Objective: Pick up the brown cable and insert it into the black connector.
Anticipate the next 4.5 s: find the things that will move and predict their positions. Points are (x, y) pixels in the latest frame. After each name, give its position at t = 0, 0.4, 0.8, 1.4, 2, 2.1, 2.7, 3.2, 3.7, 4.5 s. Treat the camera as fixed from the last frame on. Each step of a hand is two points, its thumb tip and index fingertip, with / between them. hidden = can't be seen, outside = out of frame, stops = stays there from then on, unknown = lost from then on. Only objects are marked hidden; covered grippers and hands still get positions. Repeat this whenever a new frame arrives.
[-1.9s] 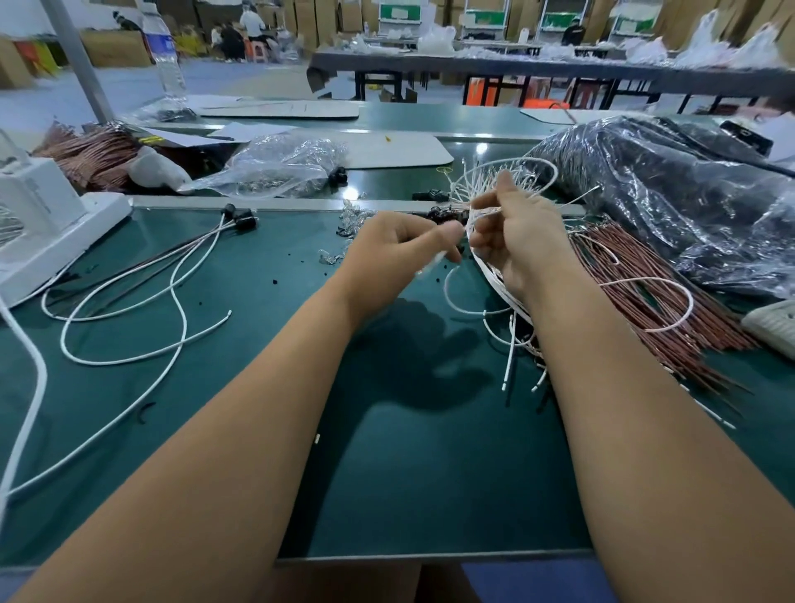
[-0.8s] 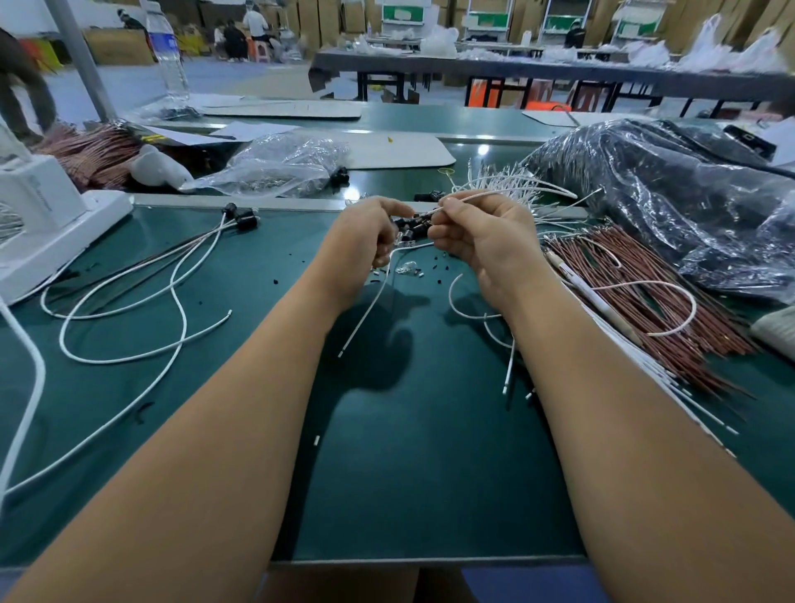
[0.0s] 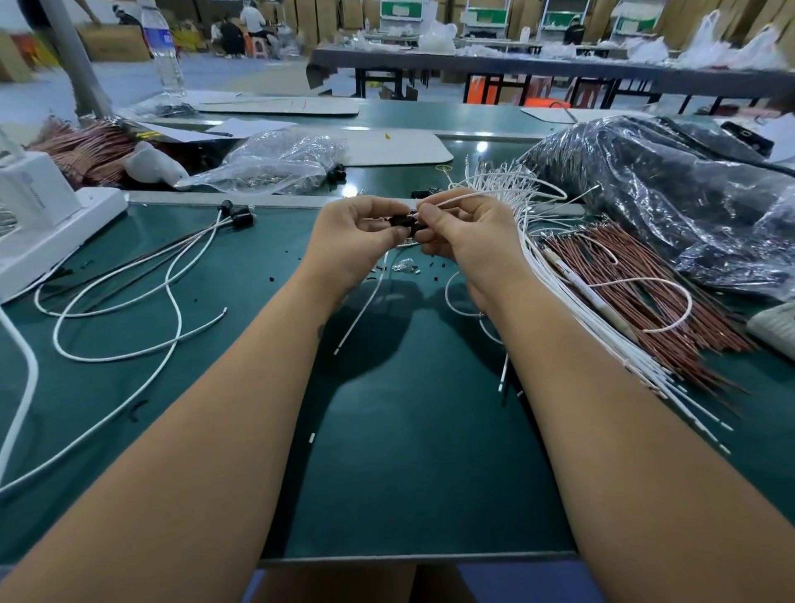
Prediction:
white cable: (503, 190) (503, 199) (502, 197) (496, 193) (456, 196) (452, 199) (472, 204) (488, 203) (455, 204) (397, 212)
black connector: (402, 221) (405, 203) (406, 203) (413, 206) (415, 197) (410, 196) (416, 207) (407, 214) (397, 214) (427, 199)
left hand: (403, 235)/(408, 214) (400, 221)/(391, 174) (401, 218)/(401, 187) (403, 213)/(399, 191) (405, 211)/(390, 173) (402, 210)/(385, 173) (403, 210)/(400, 190) (401, 199)/(398, 223) (392, 197)/(382, 227) (390, 208)/(393, 215)
right hand: (421, 211)/(423, 211) (427, 205)/(426, 208) (424, 201)/(425, 204) (416, 202)/(419, 204) (469, 167)/(412, 189) (463, 171)/(407, 192) (443, 179)/(416, 231) (413, 191)/(389, 214) (388, 225)/(384, 209) (430, 203)/(430, 196)

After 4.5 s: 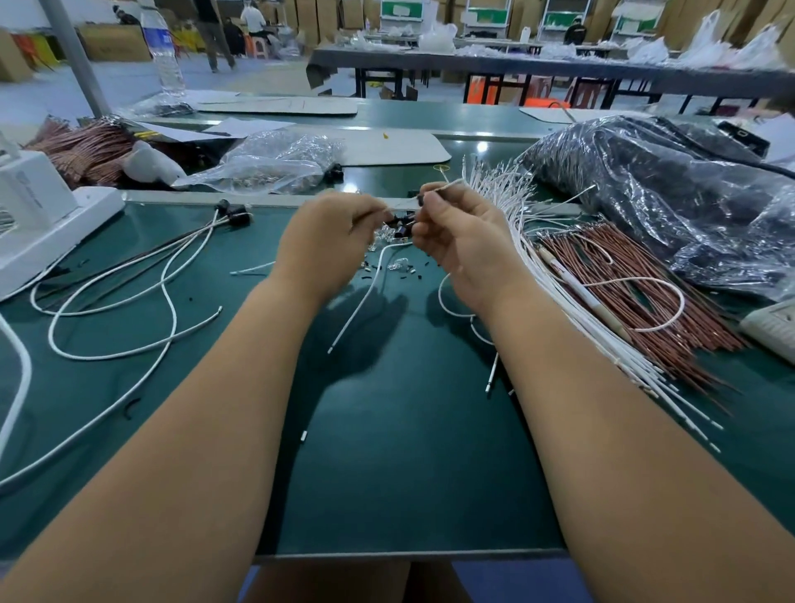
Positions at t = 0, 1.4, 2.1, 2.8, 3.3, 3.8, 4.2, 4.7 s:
white cable: (391, 211) (276, 244) (273, 244) (278, 249) (281, 260) (279, 265) stops
black connector: (421, 199) (390, 204) (398, 223) (396, 220) (405, 216) stops
left hand: (385, 208)/(388, 215) (374, 207)/(381, 214) (382, 224)/(383, 230) (377, 220)/(381, 225) (382, 206)/(384, 208) (395, 218)/(394, 225) (397, 219)/(394, 222) (395, 216)/(406, 209)
right hand: (424, 202)/(424, 196) (427, 211)/(429, 199) (427, 208)/(425, 215) (418, 223)/(413, 214) (423, 215)/(420, 211) (426, 209)/(420, 210) (424, 212)/(418, 210) (414, 214)/(415, 207)

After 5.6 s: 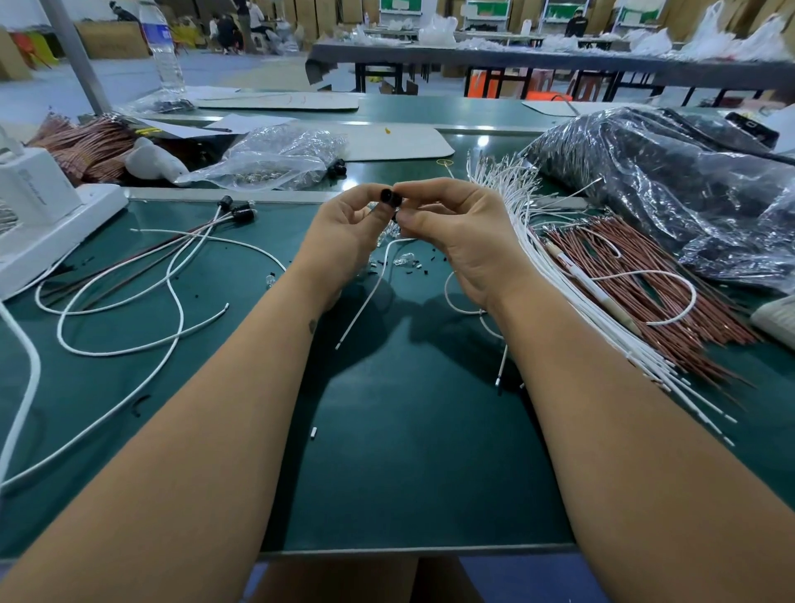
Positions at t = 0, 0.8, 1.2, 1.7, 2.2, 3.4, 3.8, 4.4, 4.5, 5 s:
black connector: (391, 199) (406, 221) (405, 226) (402, 233) (407, 225) (407, 216) (399, 212) (407, 216) stops
left hand: (394, 198)/(404, 199) (397, 218)/(401, 226) (395, 222)/(397, 228) (398, 230)/(400, 235) (402, 221)/(405, 227) (390, 212)/(397, 214) (381, 208)/(387, 217) (394, 219)/(392, 218) (397, 221)/(394, 221) (376, 206)/(384, 205)
right hand: (397, 223)/(396, 195) (413, 222)/(412, 221) (412, 230)/(409, 228) (409, 237)/(406, 233) (412, 228)/(409, 227) (408, 227)/(412, 212) (421, 219)/(423, 211) (430, 207)/(429, 208) stops

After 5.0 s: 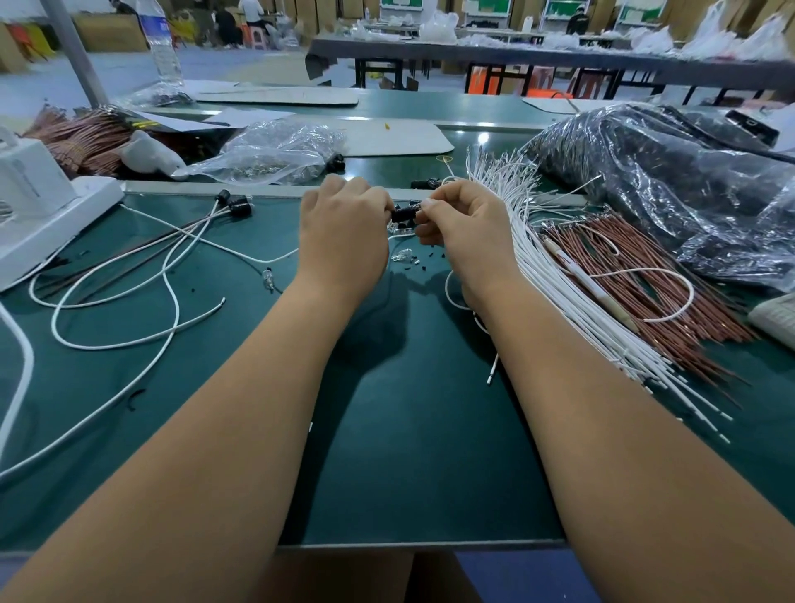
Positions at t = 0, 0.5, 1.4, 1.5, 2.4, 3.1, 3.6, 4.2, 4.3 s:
white cable: (276, 260) (280, 267) (282, 275) (289, 283) (280, 282) (306, 281) (285, 281) (293, 293) (293, 294)
black connector: (402, 214) (406, 215) (412, 216) (413, 216) (408, 200) (440, 208) (416, 243) (425, 239) (421, 227)
left hand: (374, 200)/(383, 199) (364, 216)/(384, 209) (393, 215)/(394, 214) (398, 223)/(404, 223) (408, 211)/(397, 216) (418, 216)/(437, 207) (389, 224)/(405, 227) (412, 235)/(409, 240) (410, 226)/(407, 233)
right hand: (428, 206)/(428, 207) (428, 206)/(428, 206) (427, 208)/(425, 208) (426, 205)/(424, 206) (414, 209)/(409, 196) (446, 189)/(441, 202) unknown

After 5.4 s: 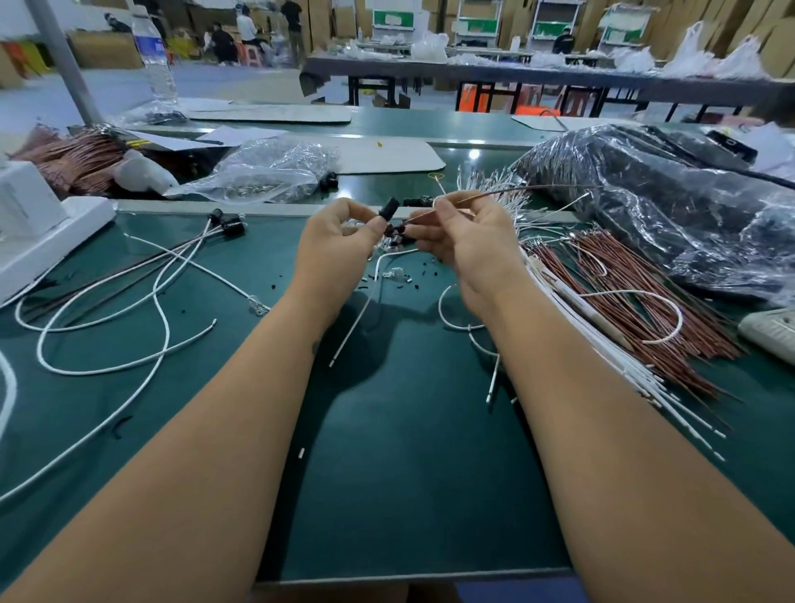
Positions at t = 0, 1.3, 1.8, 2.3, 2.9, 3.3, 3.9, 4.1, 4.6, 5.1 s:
white cable: (266, 308) (255, 307) (259, 307) (261, 305) (262, 291) (258, 294) (255, 306) (256, 311) stops
black connector: (389, 209) (403, 231) (408, 234) (403, 228) (415, 225) (417, 223) (410, 230) (414, 231) (403, 229) (406, 232)
brown cable: (503, 190) (523, 180) (524, 178) (485, 205) (392, 231) (370, 227) (370, 242) (328, 266) stops
left hand: (381, 220)/(379, 225) (391, 235)/(388, 244) (395, 238)/(391, 244) (394, 233)/(394, 236) (381, 242)/(384, 208) (371, 235)/(376, 244) (392, 235)/(393, 240) (404, 239)/(394, 249) (388, 236)/(390, 247) (395, 240)/(394, 245)
right hand: (438, 203)/(438, 203) (440, 207)/(441, 207) (420, 220)/(432, 211) (408, 215)/(398, 226) (414, 216)/(414, 215) (415, 216)/(419, 217) (422, 215)/(419, 229) (423, 217)/(419, 223) (428, 220)/(414, 219) (420, 220)/(420, 222)

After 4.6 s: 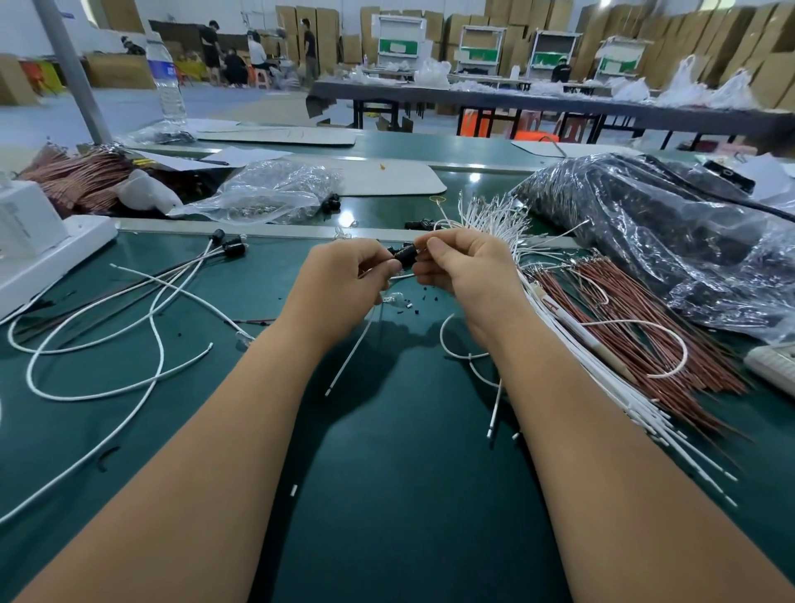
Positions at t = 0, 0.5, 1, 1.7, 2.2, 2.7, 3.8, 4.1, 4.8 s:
black connector: (405, 255) (408, 258) (405, 258) (408, 259) (409, 257) (399, 257) (383, 254) (390, 258) (401, 267)
brown cable: (323, 296) (323, 294) (318, 297) (321, 297) (323, 296) (308, 301) (286, 321) (291, 319) (295, 321)
left hand: (389, 262)/(391, 272) (397, 265)/(395, 270) (389, 264)/(387, 282) (392, 262)/(391, 276) (399, 259)/(379, 279) (395, 258)/(385, 263) (372, 261)/(378, 269) (381, 264)/(389, 271) (388, 271)/(393, 283)
right hand: (430, 246)/(416, 245) (422, 246)/(422, 248) (420, 249)/(419, 253) (423, 249)/(418, 258) (428, 245)/(425, 252) (402, 249)/(408, 256) (401, 278)/(396, 282) (421, 255)/(417, 250) (415, 258)/(415, 256)

